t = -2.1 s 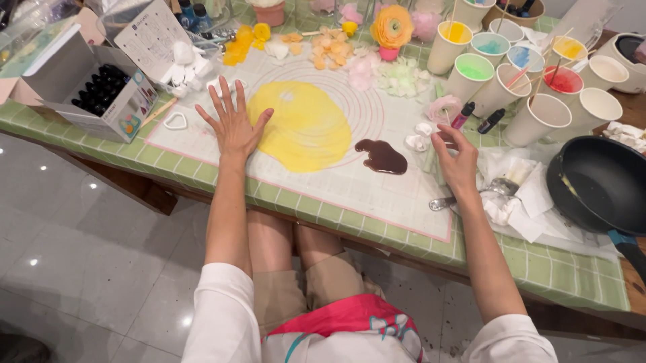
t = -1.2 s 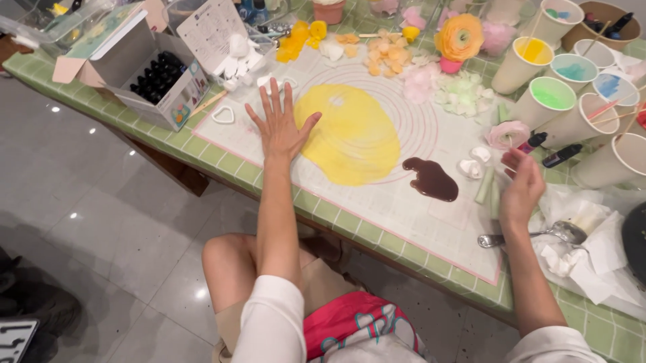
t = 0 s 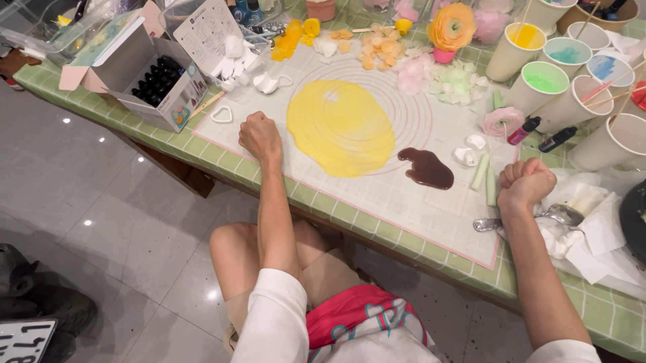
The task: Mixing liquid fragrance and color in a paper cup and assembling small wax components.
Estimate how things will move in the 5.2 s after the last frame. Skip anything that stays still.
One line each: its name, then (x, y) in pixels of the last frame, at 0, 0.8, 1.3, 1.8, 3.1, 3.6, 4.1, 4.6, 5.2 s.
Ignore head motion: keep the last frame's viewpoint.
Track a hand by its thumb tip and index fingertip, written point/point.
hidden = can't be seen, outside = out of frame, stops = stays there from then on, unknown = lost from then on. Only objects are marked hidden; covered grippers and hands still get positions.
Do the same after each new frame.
small white petal cutter: (284, 82) (284, 82) (284, 82) (284, 82) (256, 102) (253, 109) (255, 101) (259, 98) (293, 98)
left hand: (261, 121)/(266, 124) (235, 109)/(235, 98) (243, 107)/(246, 103) (256, 88)/(253, 81) (266, 92)/(254, 97) (262, 104)/(250, 109) (265, 94)/(254, 100) (268, 88)/(259, 95) (304, 102)/(291, 105)
right hand: (527, 167)/(532, 176) (545, 151)/(549, 129) (535, 150)/(525, 138) (524, 149)/(515, 138) (514, 151)/(509, 141) (510, 146)/(505, 136) (504, 149)/(500, 140) (501, 154)/(497, 145) (501, 154)/(496, 144)

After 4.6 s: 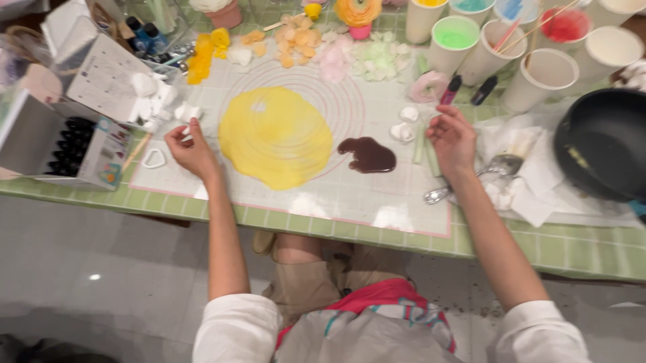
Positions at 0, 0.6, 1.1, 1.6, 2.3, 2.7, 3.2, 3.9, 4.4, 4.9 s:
small white petal cutter: (187, 132) (218, 125) (285, 135) (306, 144) (248, 111) (262, 97) (267, 98) stops
left hand: (191, 119)/(185, 129) (232, 125)/(218, 132) (285, 139)/(282, 134) (306, 157)/(295, 128) (269, 118)/(254, 99) (269, 105)/(259, 92) (275, 107)/(268, 93) (271, 105)/(267, 92) (268, 104)/(267, 106) (266, 105)/(266, 107)
right hand: (447, 116)/(441, 106) (446, 116)/(439, 107) (377, 125)/(375, 115) (318, 144)/(314, 134) (332, 131)/(329, 121) (355, 112)/(347, 112) (360, 108)/(351, 113) (357, 110)/(349, 113) stops

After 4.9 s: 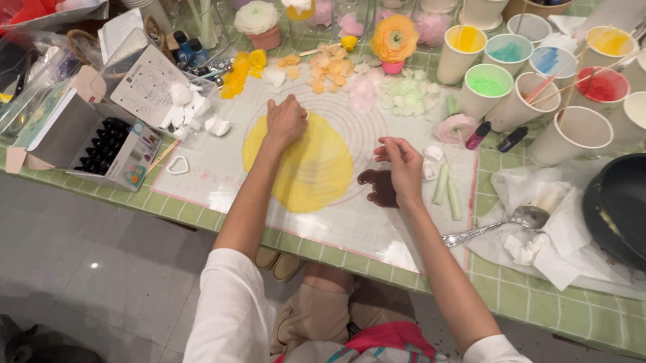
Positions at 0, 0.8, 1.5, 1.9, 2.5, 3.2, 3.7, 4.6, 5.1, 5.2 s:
small white petal cutter: (305, 116) hidden hidden (305, 111) (292, 103) (311, 142) (237, 169) (229, 170) stops
white concave petal mold half: (212, 124) (212, 124) (212, 124) (212, 124) (212, 124) (212, 124) (212, 124) (366, 139) (378, 143) (385, 142)
white convex petal mold half: (222, 128) (222, 128) (222, 128) (222, 128) (222, 128) (222, 128) (222, 128) (222, 128) (250, 108) (262, 100)
yellow wax petal: hidden hidden hidden hidden (300, 108) (339, 149) (333, 153) (373, 128) (377, 134) (384, 134)
left hand: (302, 122)/(301, 123) (301, 122)/(301, 123) (304, 121)/(301, 121) (304, 118)/(304, 115) (301, 102)/(300, 93) (298, 142)/(314, 130) (229, 158)/(227, 151) (355, 143)/(360, 136) (257, 115)/(254, 104) (268, 107)/(265, 97)
right hand: (389, 141)/(381, 140) (384, 141)/(379, 140) (374, 151)/(375, 146) (376, 154)/(376, 150) (372, 155)/(372, 153) (348, 147)/(342, 145) (334, 155)/(331, 146) (386, 126)/(378, 126) (392, 132)/(377, 131) (397, 132)/(385, 130)

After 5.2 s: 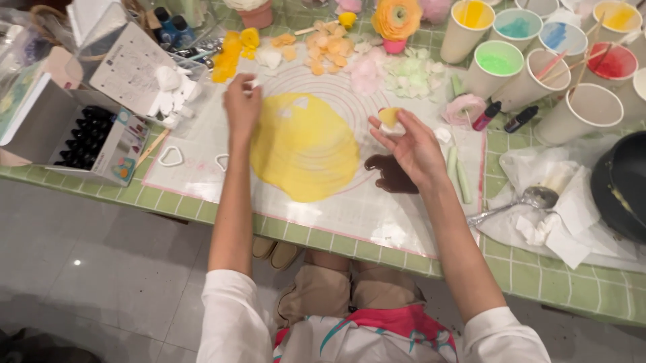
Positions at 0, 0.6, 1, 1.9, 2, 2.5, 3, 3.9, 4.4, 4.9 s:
white concave petal mold half: (391, 126) (410, 120) (398, 123) (392, 121) (392, 121) (387, 122) (390, 120) (392, 119) (391, 125) (388, 124)
white convex petal mold half: (253, 84) (378, 123) stops
yellow wax petal: (389, 117) (413, 113) (397, 116) (380, 103) (380, 104) (386, 125) stops
left hand: (260, 91)/(256, 80) (387, 106)/(390, 96) (394, 116)/(395, 106) (369, 101)/(371, 104) (371, 104)/(372, 106) (386, 117)/(381, 116) (386, 115)/(380, 115) (388, 117)/(383, 113) (378, 116)/(376, 110) (214, 158)/(206, 145)
right hand: (403, 114)/(389, 113) (426, 112)/(416, 108) (407, 116)/(398, 113) (407, 121)/(401, 107) (407, 120)/(400, 106) (399, 125)/(391, 113) (402, 123)/(393, 112) stops

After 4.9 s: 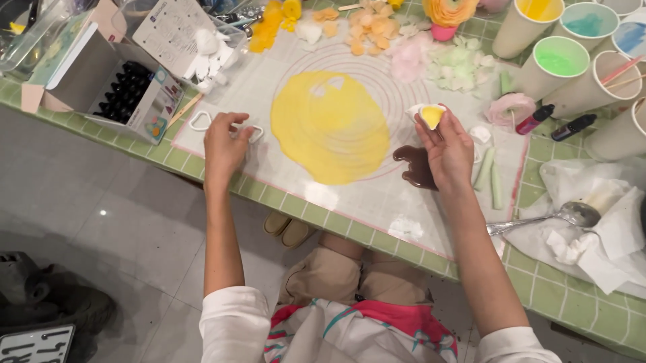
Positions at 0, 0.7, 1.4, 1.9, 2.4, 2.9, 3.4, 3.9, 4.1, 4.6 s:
white concave petal mold half: (432, 115) (479, 108) (458, 110) (458, 111) (455, 116) (456, 112) (467, 107) (465, 110) (463, 112) (460, 115)
white convex petal mold half: (414, 112) (420, 113) (423, 78) (442, 106) (451, 110) (455, 104) (469, 100) (467, 104) (465, 106) (462, 109)
yellow wax petal: (431, 117) (478, 109) (457, 111) (459, 112) hidden hidden hidden hidden hidden hidden
left hand: (251, 130)/(245, 116) (408, 121)/(417, 98) (423, 84)/(425, 65) (440, 110)/(439, 95) (448, 114)/(445, 103) (452, 111)/(447, 101) (466, 114)/(467, 96) (465, 113)/(463, 102) (465, 114)/(461, 106) (461, 115)/(458, 109)
right hand: (449, 115)/(438, 107) (498, 111)/(483, 105) (478, 109)/(462, 102) (481, 111)/(461, 102) (475, 110)/(457, 101) (461, 111)/(460, 96) (470, 110)/(469, 94) (465, 112)/(470, 99) (466, 113)/(468, 101) (464, 113)/(464, 103)

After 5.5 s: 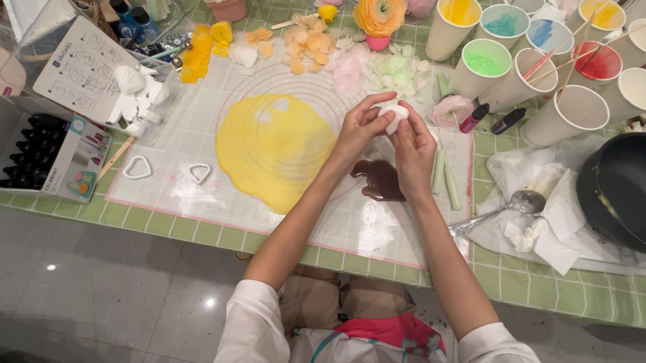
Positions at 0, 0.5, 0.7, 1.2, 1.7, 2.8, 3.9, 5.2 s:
white convex petal mold half: (393, 116) (385, 120) (387, 120) (390, 116) (369, 100) hidden hidden hidden
yellow wax petal: hidden hidden hidden hidden (402, 114) (401, 122) (391, 125) (393, 131)
left hand: (391, 115)/(396, 95) (388, 117)/(389, 108) (392, 118)/(387, 100) (393, 118)/(391, 105) (374, 106)/(367, 95) (391, 117)/(403, 103) (386, 112)/(385, 108) (389, 124)/(397, 116)
right hand: (402, 122)/(399, 102) (397, 124)/(391, 107) (401, 124)/(393, 107) (399, 125)/(398, 107) (417, 119)/(402, 109) (424, 122)/(399, 121) (417, 122)/(387, 113) (409, 122)/(394, 125)

